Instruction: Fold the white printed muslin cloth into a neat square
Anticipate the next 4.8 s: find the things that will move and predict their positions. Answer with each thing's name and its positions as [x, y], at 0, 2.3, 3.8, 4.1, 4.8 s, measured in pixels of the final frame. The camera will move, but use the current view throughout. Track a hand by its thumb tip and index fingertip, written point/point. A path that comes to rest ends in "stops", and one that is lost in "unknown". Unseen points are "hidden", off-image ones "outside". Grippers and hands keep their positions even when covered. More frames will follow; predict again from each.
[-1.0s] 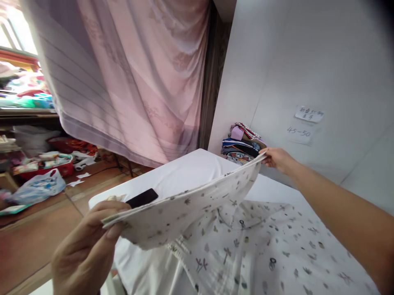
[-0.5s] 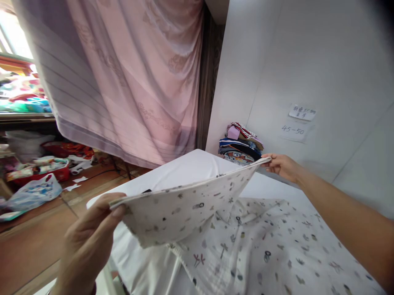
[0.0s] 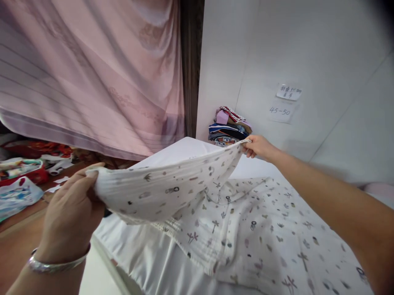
white printed muslin cloth: [225, 217] [236, 208] [326, 221] [296, 231] [295, 227]
left hand: [112, 182]/[110, 180] [201, 130]/[198, 134] outside outside outside
right hand: [242, 144]/[243, 143] [226, 185]/[223, 183] unknown

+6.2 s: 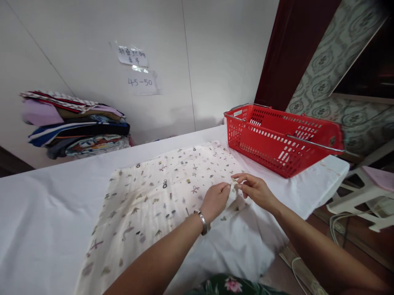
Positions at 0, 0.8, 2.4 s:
white printed muslin cloth: [163, 201] [162, 201] [177, 208]
left hand: [229, 186]/[229, 196] [232, 189]/[234, 200] [80, 285]/[91, 269]
right hand: [238, 185]/[238, 186] [238, 185]/[237, 181] [231, 152]/[232, 150]

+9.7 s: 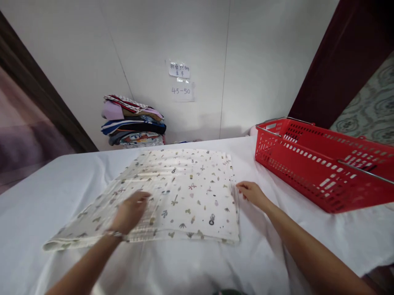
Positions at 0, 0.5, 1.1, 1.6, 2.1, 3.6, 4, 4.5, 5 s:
left hand: [144, 201]/[149, 198] [236, 198]/[229, 200] [230, 197]/[228, 199] [231, 198]/[232, 198] [231, 204]/[229, 203] [246, 208]/[242, 212] [248, 219]/[242, 222] [245, 216]/[239, 210] [242, 215]/[238, 212]
right hand: [239, 189]/[235, 189] [231, 175]/[232, 177] [234, 177]/[236, 181] [231, 181]/[235, 183] [233, 183]/[237, 186] [238, 188]/[240, 189] [238, 189]/[240, 190] [237, 176]/[236, 178] [229, 173]/[230, 175]

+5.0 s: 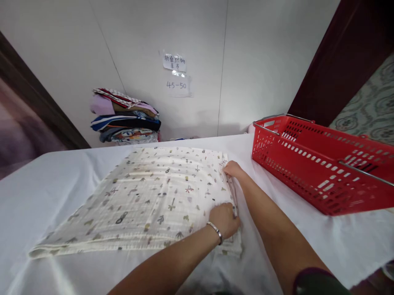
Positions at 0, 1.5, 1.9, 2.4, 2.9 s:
left hand: [236, 217]/[232, 214] [237, 217]/[234, 200] stops
right hand: [225, 173]/[226, 174] [224, 165]/[226, 166] [222, 158]/[224, 157] [218, 152]/[219, 151] [223, 151]/[225, 150]

